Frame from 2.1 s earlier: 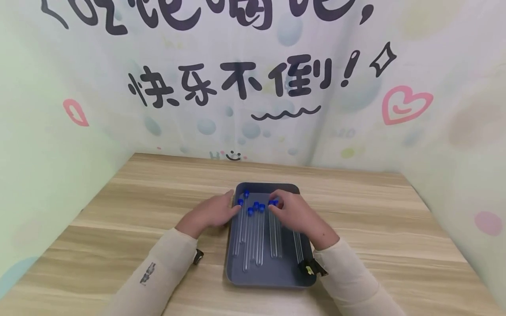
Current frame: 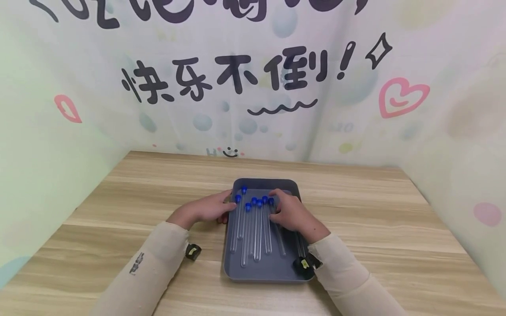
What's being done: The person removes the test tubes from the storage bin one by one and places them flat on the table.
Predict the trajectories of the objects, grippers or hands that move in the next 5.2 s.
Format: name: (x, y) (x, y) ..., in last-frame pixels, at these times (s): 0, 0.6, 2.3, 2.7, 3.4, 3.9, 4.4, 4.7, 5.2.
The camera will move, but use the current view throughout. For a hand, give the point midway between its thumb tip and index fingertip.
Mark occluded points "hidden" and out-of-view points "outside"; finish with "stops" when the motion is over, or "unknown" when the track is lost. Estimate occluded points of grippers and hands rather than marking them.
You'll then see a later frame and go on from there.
clear test tube with blue cap: (277, 228) (278, 230) (279, 217) (284, 214) (294, 212) (311, 215) (320, 218) (321, 220) (321, 227)
right hand: (268, 205) (268, 206) (272, 191) (276, 187) (288, 181) (303, 186) (312, 191) (313, 194) (311, 203)

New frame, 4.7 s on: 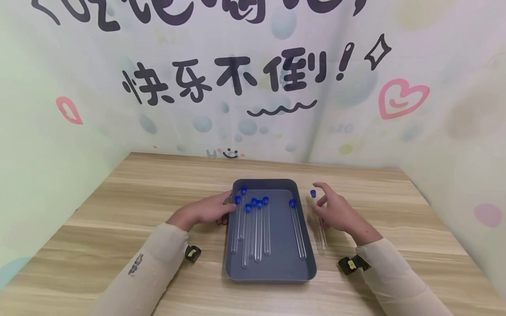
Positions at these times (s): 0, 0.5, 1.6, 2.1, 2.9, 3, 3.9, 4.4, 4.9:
right hand: (313, 194) (311, 203) (310, 198) (292, 190) (258, 194) (257, 195) (258, 204) (258, 205) (255, 207)

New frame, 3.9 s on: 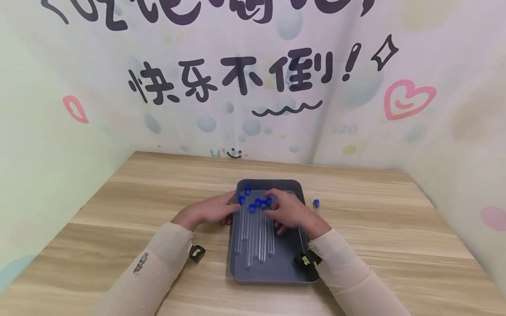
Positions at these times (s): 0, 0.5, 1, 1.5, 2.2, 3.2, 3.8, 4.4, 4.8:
clear test tube with blue cap: (270, 227) (268, 226) (268, 227) (268, 227) (274, 226) (280, 214) (295, 210) (323, 204) (328, 209)
right hand: (262, 204) (262, 205) (259, 207) (258, 209) (260, 208) (268, 193) (284, 187) (314, 180) (318, 187)

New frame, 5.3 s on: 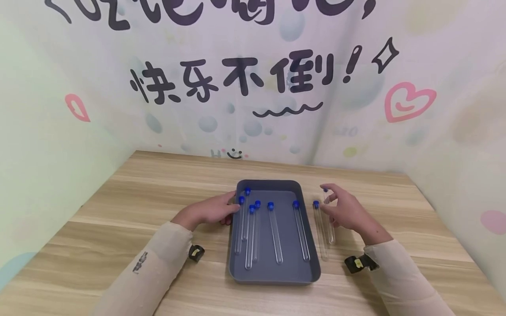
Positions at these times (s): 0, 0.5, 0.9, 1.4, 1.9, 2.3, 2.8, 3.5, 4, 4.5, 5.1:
clear test tube with blue cap: (329, 217) (331, 220) (332, 224) (333, 226) (325, 217) stops
right hand: (319, 196) (322, 202) (322, 206) (320, 207) (320, 202) (317, 197) (308, 196) (283, 194) (267, 195) (265, 206) (265, 211)

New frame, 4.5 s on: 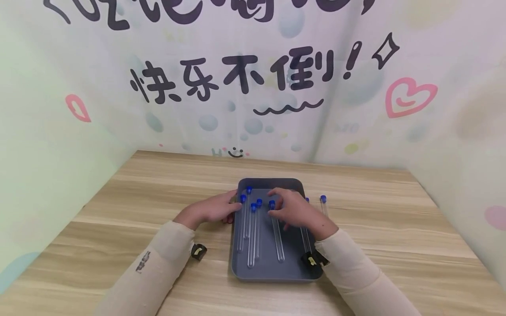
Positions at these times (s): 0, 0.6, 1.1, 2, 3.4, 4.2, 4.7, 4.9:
clear test tube with blue cap: (277, 233) (277, 233) (279, 232) (280, 229) (286, 214) (306, 211) (327, 215) (331, 217)
right hand: (267, 204) (267, 209) (268, 209) (268, 206) (275, 190) (296, 186) (317, 189) (321, 191)

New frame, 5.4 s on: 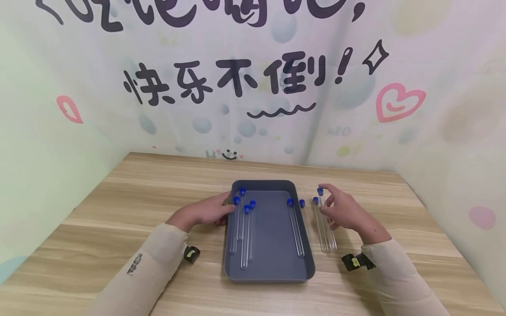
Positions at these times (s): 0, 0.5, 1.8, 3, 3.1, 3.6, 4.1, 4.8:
clear test tube with blue cap: (327, 220) (328, 223) (328, 226) (317, 222) stops
right hand: (318, 197) (320, 201) (320, 204) (322, 197) (321, 196) (308, 190) (288, 186) (260, 187)

